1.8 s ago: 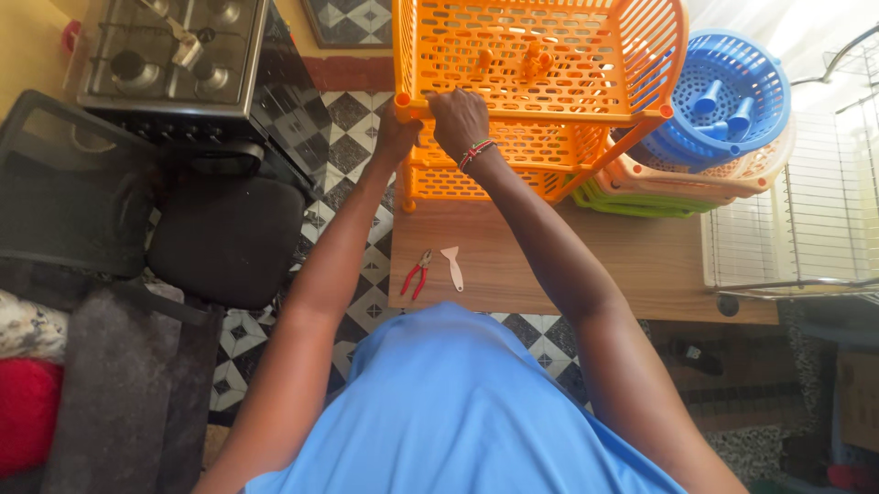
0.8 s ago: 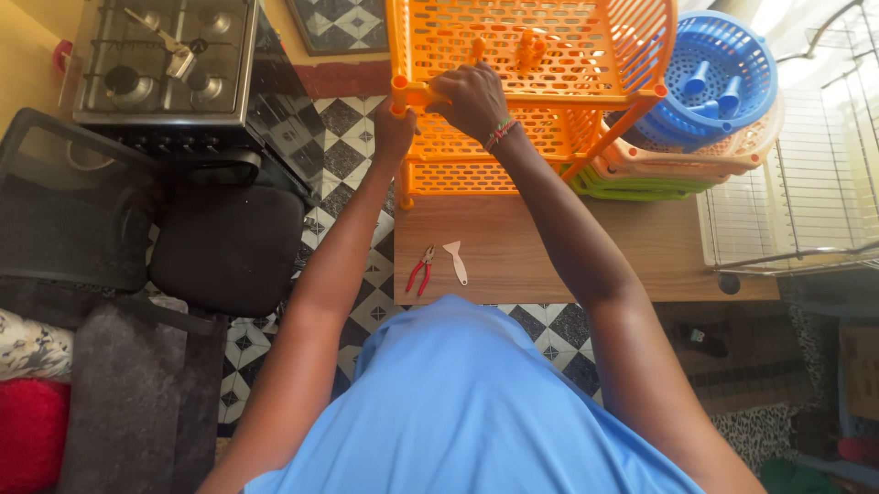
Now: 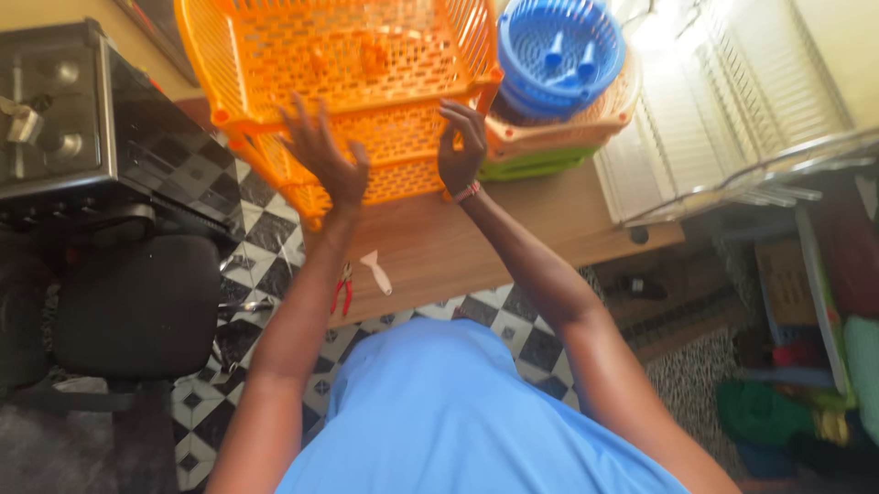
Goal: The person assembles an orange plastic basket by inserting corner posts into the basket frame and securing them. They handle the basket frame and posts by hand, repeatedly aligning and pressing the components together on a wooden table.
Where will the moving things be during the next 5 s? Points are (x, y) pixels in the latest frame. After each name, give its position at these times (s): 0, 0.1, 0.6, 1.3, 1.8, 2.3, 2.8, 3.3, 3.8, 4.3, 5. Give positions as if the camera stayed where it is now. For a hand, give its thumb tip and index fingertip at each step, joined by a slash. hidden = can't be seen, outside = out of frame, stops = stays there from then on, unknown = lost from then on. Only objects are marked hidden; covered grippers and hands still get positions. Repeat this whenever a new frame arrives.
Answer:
orange plastic basket tray: (350, 52) (350, 52) (344, 33) (361, 41) (348, 46) (341, 52) (265, 48) (301, 97) (346, 129) (354, 122) (349, 102)
orange tiered rack frame: (374, 158) (374, 158) (380, 144) (388, 149) (395, 151) (393, 160) (350, 160) (357, 183) (384, 221) (388, 216) (375, 207)
orange plastic corner post: hidden hidden hidden hidden hidden hidden (422, 24) (446, 85) (465, 164) (451, 172) (444, 160)
orange plastic corner post: (483, 99) (485, 100) (463, 96) (472, 101) (473, 96) (472, 106) (363, 161) (299, 207) (300, 243) (303, 227) (308, 222)
left hand: (348, 139)/(319, 94) (391, 150)/(377, 110) (491, 83)/(488, 48) (498, 88)/(495, 63) (409, 96)/(387, 109) (385, 93)/(353, 93) (248, 93)/(250, 86) (199, 99)/(213, 67) (240, 128)/(277, 109) (233, 127)/(236, 121) (418, 148)/(390, 146)
right hand: (451, 121)/(443, 109) (479, 115)/(485, 106) (479, 83)/(475, 76) (474, 84)/(471, 89) (469, 86)/(467, 88) (490, 104)/(466, 98) (424, 57)/(443, 20) (424, 89)/(428, 100) (448, 162)/(445, 171) (437, 169)/(434, 171) (426, 163)/(427, 143)

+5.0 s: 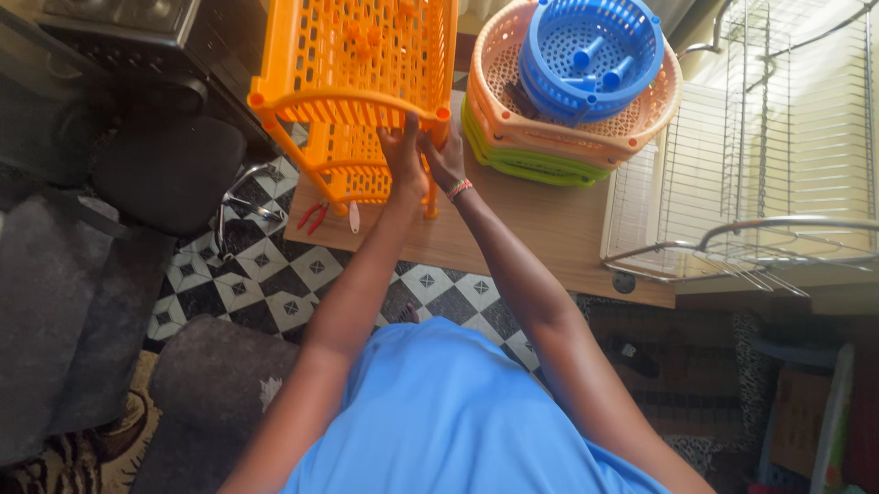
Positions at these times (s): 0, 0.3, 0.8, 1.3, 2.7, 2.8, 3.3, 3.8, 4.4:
orange plastic basket tray: (360, 48) (364, 60) (361, 58) (360, 70) (364, 56) (364, 52) (373, 44) (383, 13) (379, 14)
orange tiered rack frame: (360, 158) (362, 164) (374, 160) (382, 168) (388, 159) stops
left hand: (414, 113)/(393, 107) (415, 122)/(396, 116) (438, 125)/(402, 112) (444, 130)/(436, 115) (448, 128)/(419, 108) (439, 132)/(406, 109) (358, 105)/(370, 107) (383, 4)/outside outside
right hand: (420, 132)/(427, 114) (426, 132)/(425, 132) (417, 137)/(418, 134) (458, 98)/(443, 92) (435, 22)/(401, 32) (438, 18)/(404, 27) (458, 12)/(443, 18) outside outside

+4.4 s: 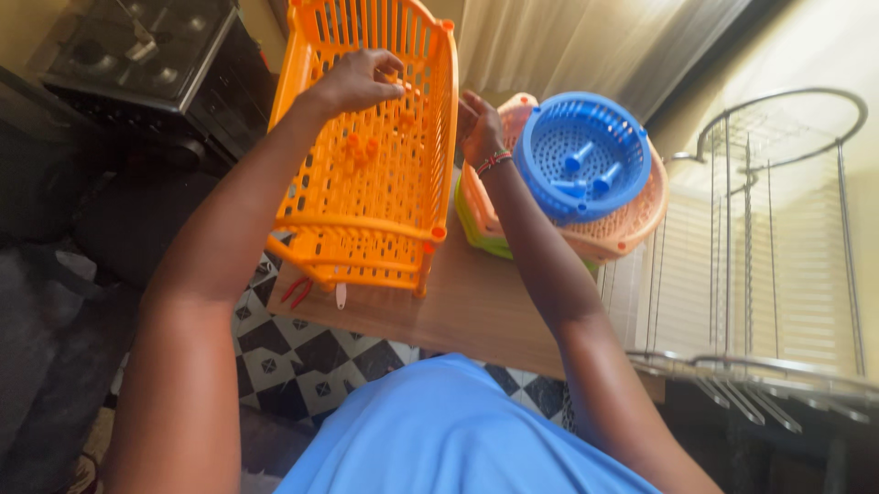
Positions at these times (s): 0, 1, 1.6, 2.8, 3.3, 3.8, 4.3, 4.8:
orange plastic basket tray: (368, 130) (372, 141) (370, 137) (372, 132) (369, 134) (359, 140) (334, 156) (346, 153)
left hand: (401, 92)/(395, 68) (441, 27)/(435, 27) (431, 31)/(426, 33) (446, 14)/(437, 8) (446, 14)/(429, 5) outside/(291, 4) (245, 130)/(242, 108) (224, 179)/(257, 180)
right hand: (476, 98)/(465, 93) (441, 55)/(423, 47) (450, 57)/(431, 53) (460, 63)/(436, 66) (466, 58)/(427, 60) (456, 99)/(423, 93) (431, 138)/(402, 128) (411, 177)/(401, 171)

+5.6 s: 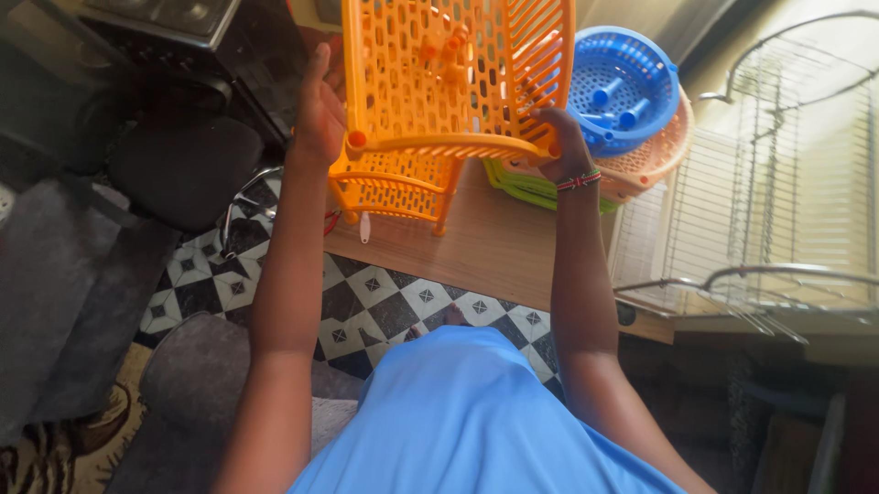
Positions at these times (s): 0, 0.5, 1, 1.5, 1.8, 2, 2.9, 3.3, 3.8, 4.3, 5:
orange plastic basket tray: (453, 62) (517, 121) (514, 216) (508, 277) (491, 281) (496, 276) (512, 245) (519, 243) (534, 235) stops
orange tiered rack frame: (398, 185) (398, 185) (398, 185) (398, 185) (398, 185) (398, 185) (398, 185) (398, 185) (398, 185) (398, 185) (401, 106)
orange plastic corner post: hidden hidden (422, 184) (422, 184) (422, 184) (422, 184) (422, 184) (422, 184) (422, 184) (422, 184) (428, 141)
left hand: (320, 54)/(344, 38) (457, 135)/(462, 108) (508, 280)/(511, 253) (510, 342)/(506, 334) (509, 348)/(507, 343) (521, 339)/(514, 331) (533, 290)/(530, 285) (538, 288)/(535, 289) (527, 307)/(524, 300) (494, 275)/(492, 266) (429, 160)/(426, 156)
right hand: (530, 131)/(534, 106) (611, 182)/(603, 164) (641, 271)/(635, 254) (628, 305)/(619, 290) (602, 310)/(602, 297) (561, 343)/(554, 333) (567, 306)/(560, 301) (571, 306)/(568, 300) (572, 311)/(569, 304) (535, 270)/(530, 262) (436, 161)/(449, 138)

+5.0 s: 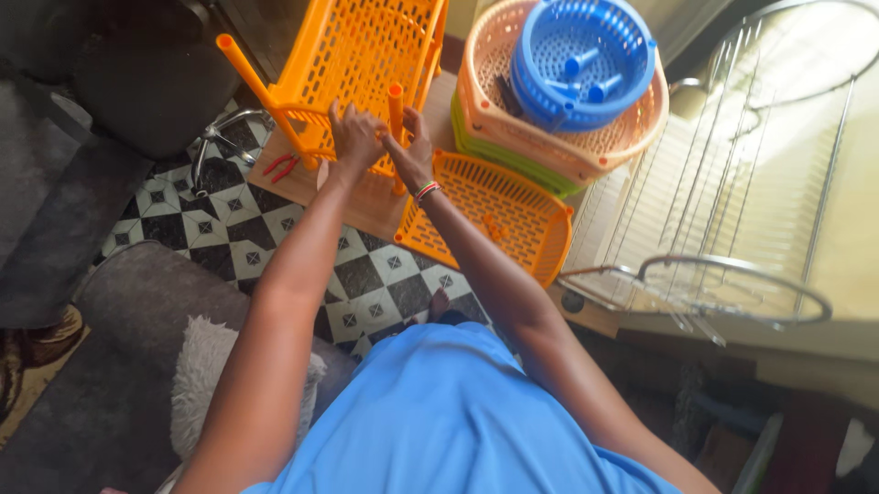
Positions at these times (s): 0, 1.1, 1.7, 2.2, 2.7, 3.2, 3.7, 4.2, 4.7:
orange tiered rack frame: (364, 71) (364, 62) (369, 88) (378, 133) stops
orange plastic corner post: (396, 117) (395, 122) (436, 105) (461, 185) (482, 242) (482, 232) (474, 223) (448, 202) (448, 202)
left hand: (383, 132)/(381, 128) (384, 134)/(380, 126) (374, 142)/(382, 138) (449, 216)/(451, 216) (490, 254)/(490, 250) (492, 246)/(493, 245) (493, 241)/(483, 229) (435, 225)/(432, 216) (310, 162)/(310, 153)
right hand: (385, 134)/(404, 112) (368, 110)/(377, 125) (417, 127)/(415, 100) (457, 217)/(461, 207) (489, 252)/(488, 249) (494, 242)/(493, 238) (489, 240)/(488, 229) (456, 220)/(452, 212) (335, 156)/(328, 150)

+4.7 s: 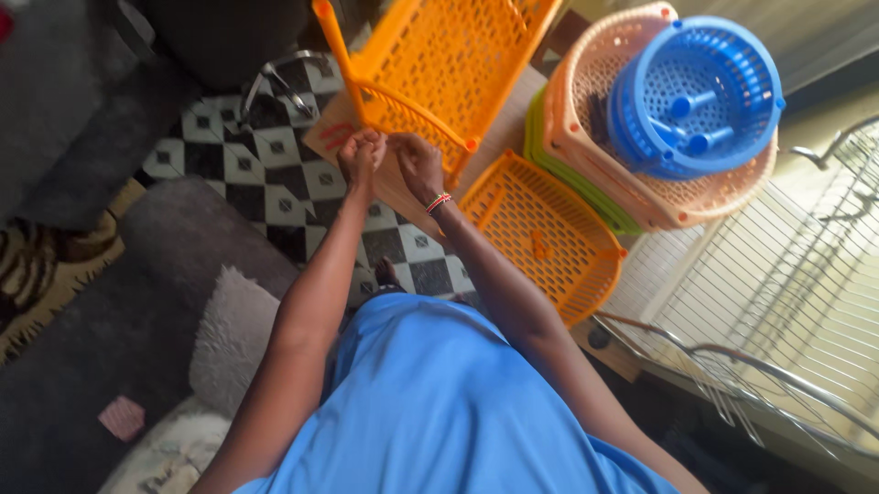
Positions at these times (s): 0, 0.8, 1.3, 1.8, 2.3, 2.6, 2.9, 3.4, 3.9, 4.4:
orange tiered rack frame: (446, 62) (451, 30) (447, 34) (456, 69) stops
orange plastic corner post: (334, 37) (358, 32) (355, 5) (370, 23) (518, 108) (517, 193) (505, 221) (507, 207) stops
left hand: (371, 139)/(373, 130) outside/(364, 18) outside outside (522, 127)/(529, 97) (520, 212)/(526, 192) (515, 235)/(517, 223) (512, 223)/(520, 212) (526, 147)/(532, 138) (520, 5)/outside
right hand: (399, 142)/(393, 134) (359, 72)/(375, 80) (356, 74)/(375, 81) (385, 76)/(385, 63) (515, 133)/(522, 121) (518, 215)/(522, 205) (517, 234)/(522, 225) (526, 228)/(528, 221) (531, 152)/(532, 141) (544, 18)/(549, 6)

